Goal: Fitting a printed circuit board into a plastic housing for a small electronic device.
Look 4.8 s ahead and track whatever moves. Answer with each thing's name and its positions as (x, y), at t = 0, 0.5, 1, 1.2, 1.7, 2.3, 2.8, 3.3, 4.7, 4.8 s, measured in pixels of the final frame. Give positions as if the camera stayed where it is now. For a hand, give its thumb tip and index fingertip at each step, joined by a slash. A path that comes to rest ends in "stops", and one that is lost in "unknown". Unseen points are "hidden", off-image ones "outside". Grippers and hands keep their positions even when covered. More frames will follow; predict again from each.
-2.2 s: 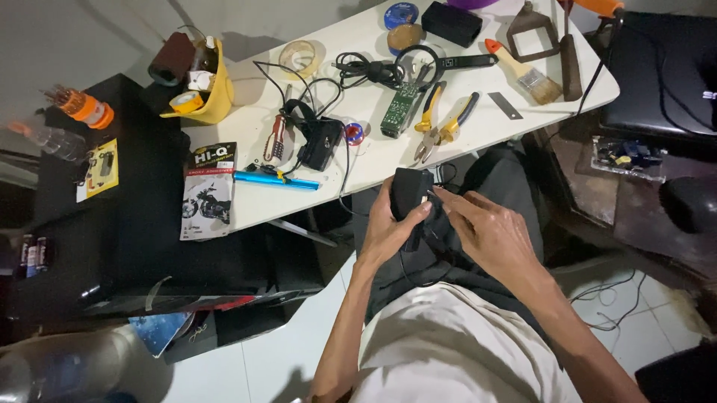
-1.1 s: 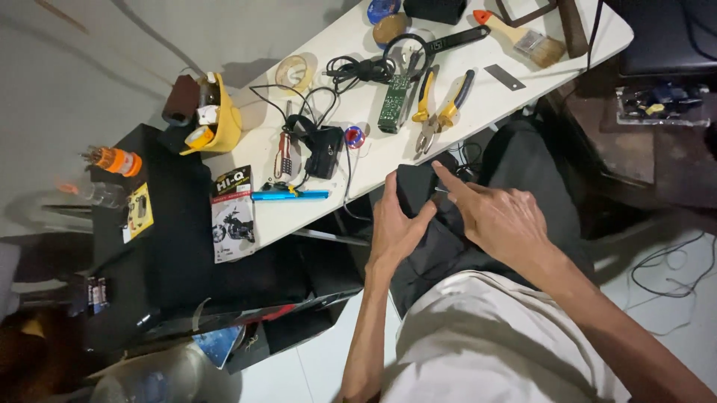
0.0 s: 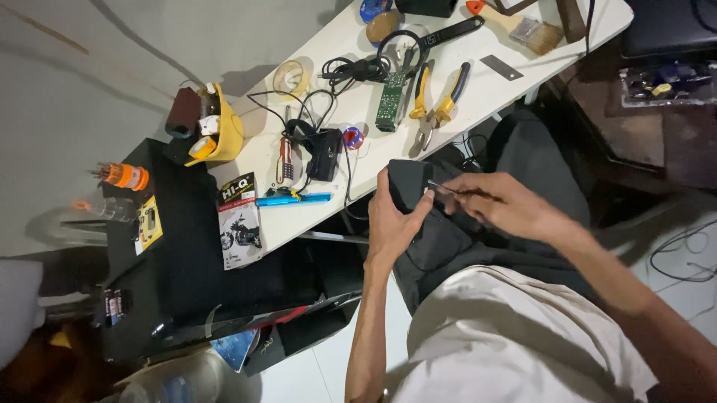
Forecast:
black power adapter housing with cord: (407, 186) (398, 185) (399, 188) (400, 189) (398, 193) (392, 193) (415, 192) (428, 195) (419, 193) (418, 191)
small screwdriver with amber handle: (459, 195) (456, 198) (461, 196) (461, 197) (456, 207) (437, 205) (446, 194) (481, 149) (489, 172) (474, 181)
left hand: (429, 191)/(392, 159) (421, 189)/(383, 155) (420, 194)/(388, 160) (419, 193)/(388, 159) (419, 197)/(384, 165) (417, 193)/(378, 169) (437, 193)/(402, 162) (460, 205)/(413, 175) (444, 199)/(424, 165) (444, 199)/(420, 165)
right hand: (463, 197)/(440, 196) (448, 195)/(431, 185) (447, 195)/(430, 182) (446, 198)/(429, 184) (449, 211)/(433, 198) (435, 202)/(419, 190) (449, 196)/(434, 169) (486, 161)/(489, 115) (464, 171)/(458, 187) (474, 170)/(457, 161)

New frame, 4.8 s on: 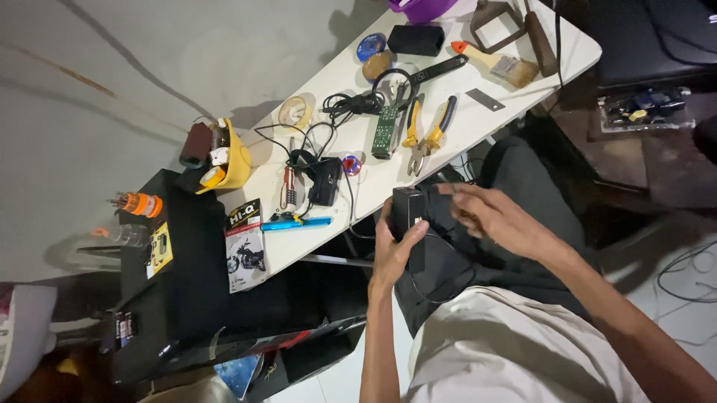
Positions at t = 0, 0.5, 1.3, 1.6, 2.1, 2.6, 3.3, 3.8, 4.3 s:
black power adapter housing with cord: (408, 215) (399, 216) (393, 220) (391, 210) (387, 195) stops
small screwdriver with amber handle: (459, 205) (453, 217) (443, 222) (440, 221) (434, 214) (420, 209) (427, 209) (434, 208) (423, 208)
left hand: (430, 222)/(410, 191) (421, 209)/(383, 194) (419, 204)/(383, 187) (410, 210)/(378, 187) (396, 204)/(382, 178) (396, 203)/(385, 178) (397, 205)/(386, 180) (396, 206)/(385, 179) (390, 203)/(384, 180)
right hand: (458, 196)/(444, 187) (442, 216)/(427, 205) (438, 222)/(428, 223) (436, 219)/(425, 222) (432, 219)/(416, 213) (424, 212)/(418, 218) (428, 206)/(419, 212) (427, 208)/(418, 204) (427, 207)/(413, 198)

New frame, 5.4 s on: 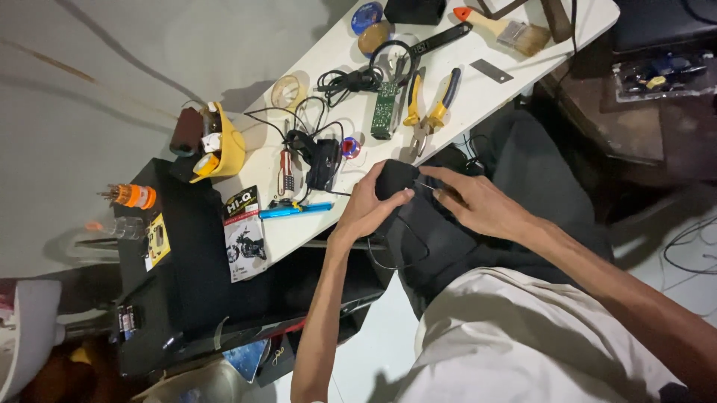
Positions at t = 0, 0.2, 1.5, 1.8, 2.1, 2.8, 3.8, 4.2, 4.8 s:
black power adapter housing with cord: (394, 181) (394, 183) (390, 183) (391, 183) (391, 183) (390, 184) (369, 233) (363, 219) (356, 214)
small screwdriver with amber handle: (444, 191) (444, 194) (427, 192) (429, 192) (429, 193) (433, 192) (448, 231) (440, 237) (486, 127)
left hand: (416, 190)/(391, 160) (412, 197)/(392, 163) (403, 196)/(388, 164) (404, 196)/(388, 164) (404, 193)/(388, 163) (401, 197)/(390, 165) (393, 230)/(351, 207) (392, 222)/(355, 186) (375, 211)/(354, 189)
right hand: (440, 192)/(422, 169) (439, 192)/(419, 172) (440, 206)/(425, 192) (438, 200)/(428, 197) (436, 197)/(433, 206) (443, 196)/(429, 189) (436, 233)/(421, 221) (436, 247)/(407, 224) (483, 129)/(468, 132)

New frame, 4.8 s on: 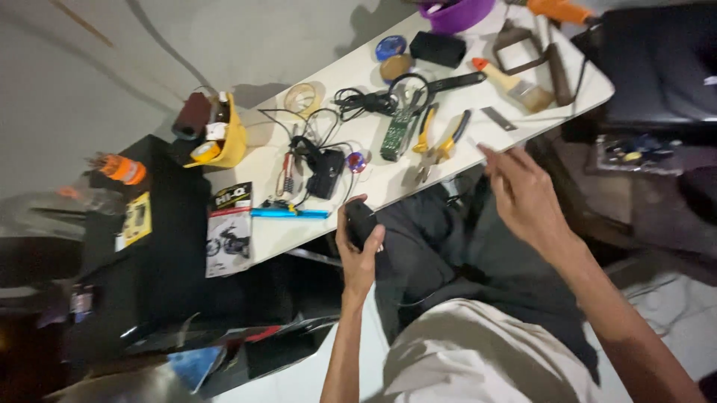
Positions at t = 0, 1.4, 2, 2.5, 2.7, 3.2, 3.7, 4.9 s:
black power adapter housing with cord: (362, 226) (421, 259) (465, 251) (463, 254) (461, 254) (462, 251) (458, 253) (442, 259)
small screwdriver with amber handle: (494, 168) (477, 139) stops
flat metal cutter blade: (499, 119) (500, 177) (512, 256) (510, 261) (508, 263) (503, 263) (496, 267) (483, 274)
left hand: (382, 227)/(363, 202) (448, 279)/(424, 225) (488, 262)/(474, 218) (489, 275)/(470, 222) (490, 275)/(468, 221) (493, 276)/(464, 224) (447, 261)/(448, 227) (413, 258)/(434, 240)
right hand: (494, 169)/(480, 169) (511, 180)/(509, 173) (518, 262)/(519, 256) (507, 265)/(505, 248) (507, 264)/(503, 250) (499, 264)/(495, 256) (491, 263)/(488, 262) (475, 278)/(481, 273)

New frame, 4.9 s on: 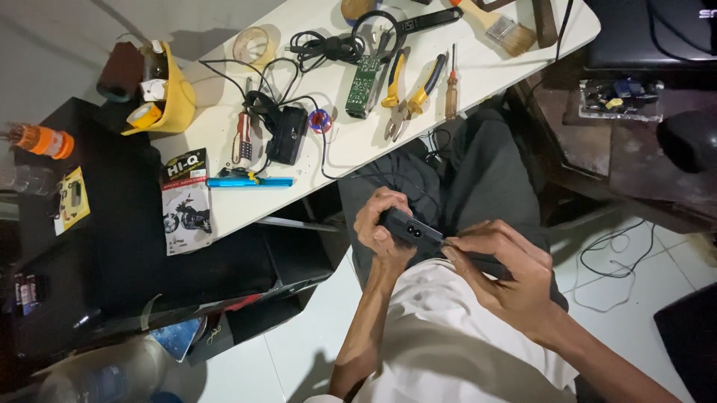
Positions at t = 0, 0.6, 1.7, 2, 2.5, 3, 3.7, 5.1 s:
black power adapter housing with cord: (411, 229) (413, 220) (373, 157) (368, 160) (353, 157) (359, 159) (349, 160) (331, 142)
flat metal cutter blade: (455, 245) (457, 235) (409, 162) (406, 166) (400, 165) (401, 168) (392, 170) (375, 196)
left hand: (377, 232)/(403, 208) (372, 219)/(406, 196) (364, 125)/(359, 140) (354, 131)/(356, 148) (330, 130)/(344, 151) (337, 129)/(349, 151) (323, 136)/(339, 152) (308, 118)/(340, 128)
right hand: (446, 250)/(452, 245) (451, 235)/(450, 233) (409, 163)/(404, 151) (400, 167)/(397, 152) (396, 164)/(394, 155) (390, 165)/(390, 158) (388, 169)/(384, 167) (365, 201)/(363, 198)

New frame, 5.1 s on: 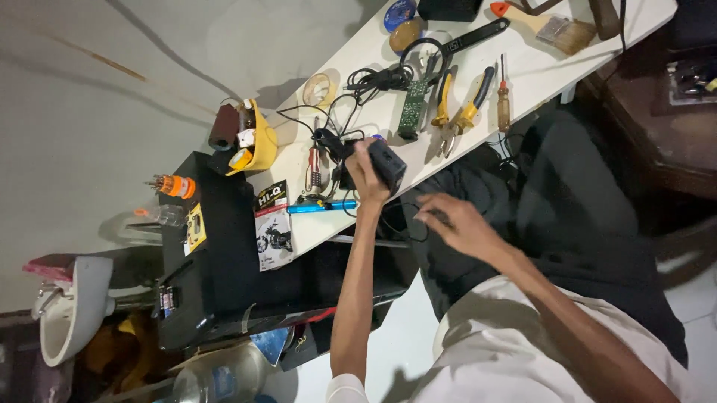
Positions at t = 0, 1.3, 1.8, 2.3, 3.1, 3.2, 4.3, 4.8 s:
black power adapter housing with cord: (384, 165) (412, 171) (411, 171) (411, 171) (414, 170) (414, 171) (416, 174) (402, 167)
flat metal cutter blade: (430, 212) (446, 180) (443, 181) (444, 182) (442, 179) (441, 178) (443, 184) (431, 170)
left hand: (362, 146)/(392, 151) (391, 145)/(409, 164) (392, 148)/(410, 165) (389, 146)/(408, 162) (394, 149)/(406, 164) (396, 149)/(409, 166) (406, 145)/(404, 165) (385, 141)/(388, 163)
right hand: (421, 217)/(419, 213) (440, 178)/(440, 174) (439, 180)/(436, 175) (437, 181)/(435, 176) (437, 176)/(433, 175) (435, 177)/(432, 175) (443, 185)/(435, 183) (442, 174)/(436, 174)

